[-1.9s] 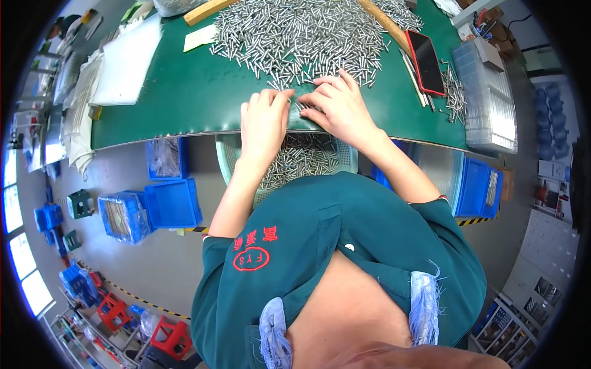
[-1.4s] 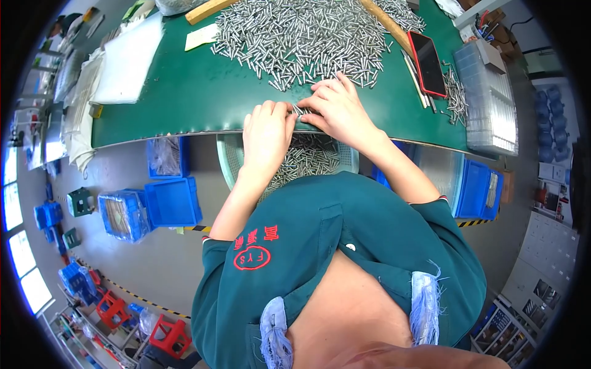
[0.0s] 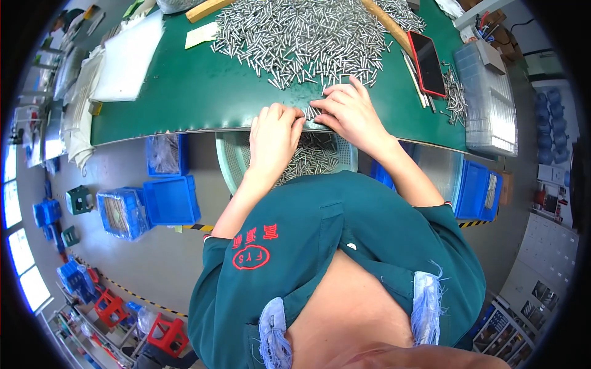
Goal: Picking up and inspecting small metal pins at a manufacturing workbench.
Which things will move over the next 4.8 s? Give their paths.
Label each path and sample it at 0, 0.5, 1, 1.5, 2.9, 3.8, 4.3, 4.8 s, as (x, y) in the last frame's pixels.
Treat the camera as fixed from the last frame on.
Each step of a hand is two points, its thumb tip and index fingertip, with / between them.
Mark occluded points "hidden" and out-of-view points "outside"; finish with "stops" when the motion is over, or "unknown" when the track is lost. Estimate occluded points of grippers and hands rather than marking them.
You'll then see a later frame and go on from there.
bunch of small metal pins: (311, 113) (314, 121) (317, 130) (317, 132) (320, 131) hidden hidden hidden
left hand: (300, 122)/(297, 116) (301, 135)/(312, 137) (315, 133)/(327, 139) (314, 138)/(325, 140) (309, 149)/(311, 143) (284, 98)/(285, 89) (291, 114)/(294, 104) (284, 86)/(286, 78)
right hand: (317, 123)/(314, 106) (315, 128)/(312, 116) (322, 135)/(318, 121) (325, 137)/(321, 128) (322, 123)/(313, 127) (314, 100)/(309, 86) (310, 115)/(306, 103) (306, 116)/(304, 107)

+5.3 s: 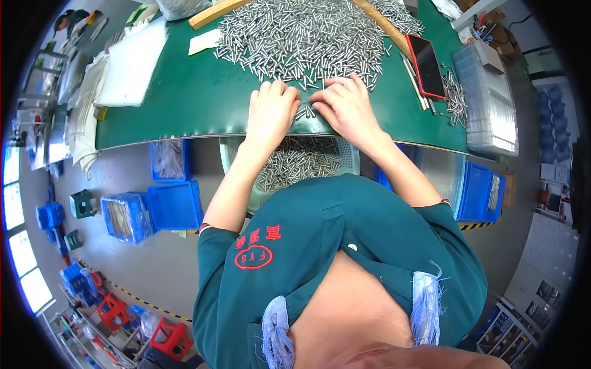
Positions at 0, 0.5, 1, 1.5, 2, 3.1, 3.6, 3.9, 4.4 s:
single small metal pin: hidden hidden (341, 57) outside hidden hidden hidden hidden hidden
left hand: (297, 103)/(295, 98) (288, 112)/(290, 107) (297, 116)/(293, 109) (301, 116)/(294, 112) (304, 95)/(299, 89) (262, 116)/(270, 104) (187, 84)/(175, 70) (204, 78)/(199, 65) (288, 106)/(286, 98)
right hand: (317, 107)/(316, 100) (306, 106)/(303, 99) (345, 57)/(348, 54) (397, 5)/outside (321, 115)/(319, 104) (312, 120)/(310, 111) (314, 118)/(311, 110) (314, 118)/(313, 111) (315, 115)/(315, 106)

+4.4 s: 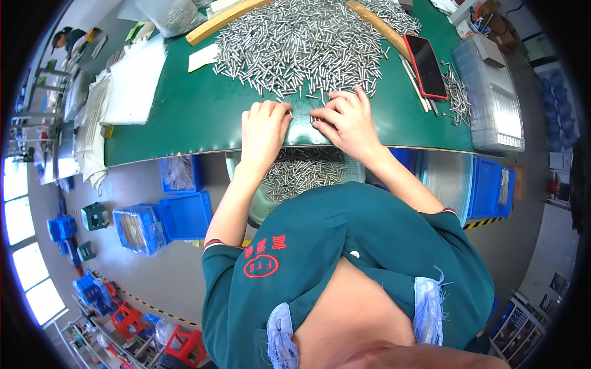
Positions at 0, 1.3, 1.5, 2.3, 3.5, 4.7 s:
bunch of small metal pins: (313, 121) (308, 123) (307, 123) (312, 125) (319, 144) (312, 140)
left hand: (289, 117)/(286, 109) (291, 124)/(292, 115) (291, 125)/(292, 117) (302, 139)/(304, 130) (315, 145)/(327, 151) (312, 144)/(319, 140)
right hand: (317, 124)/(316, 115) (314, 130)/(312, 120) (314, 130)/(312, 121) (321, 133)/(321, 123) (325, 149)/(314, 138) (326, 147)/(321, 137)

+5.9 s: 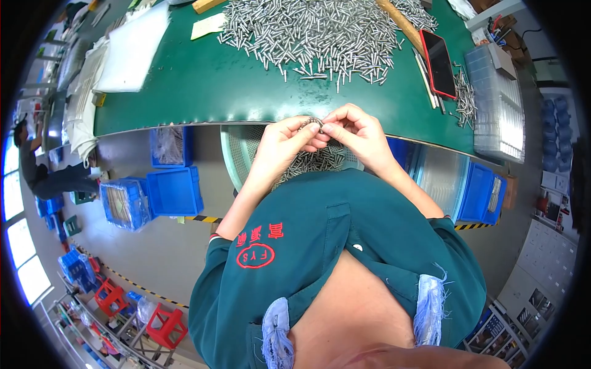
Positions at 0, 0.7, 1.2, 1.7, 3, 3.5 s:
left hand: (314, 124)/(323, 125) (316, 132)/(321, 130) (316, 131)/(320, 133) (317, 133)/(320, 132) (313, 136)/(313, 130) (315, 145)/(316, 134)
right hand: (327, 129)/(324, 120) (320, 131)/(312, 120) (316, 135)/(309, 121) (316, 138)/(308, 121) (314, 134)/(309, 124) (323, 115)/(314, 120)

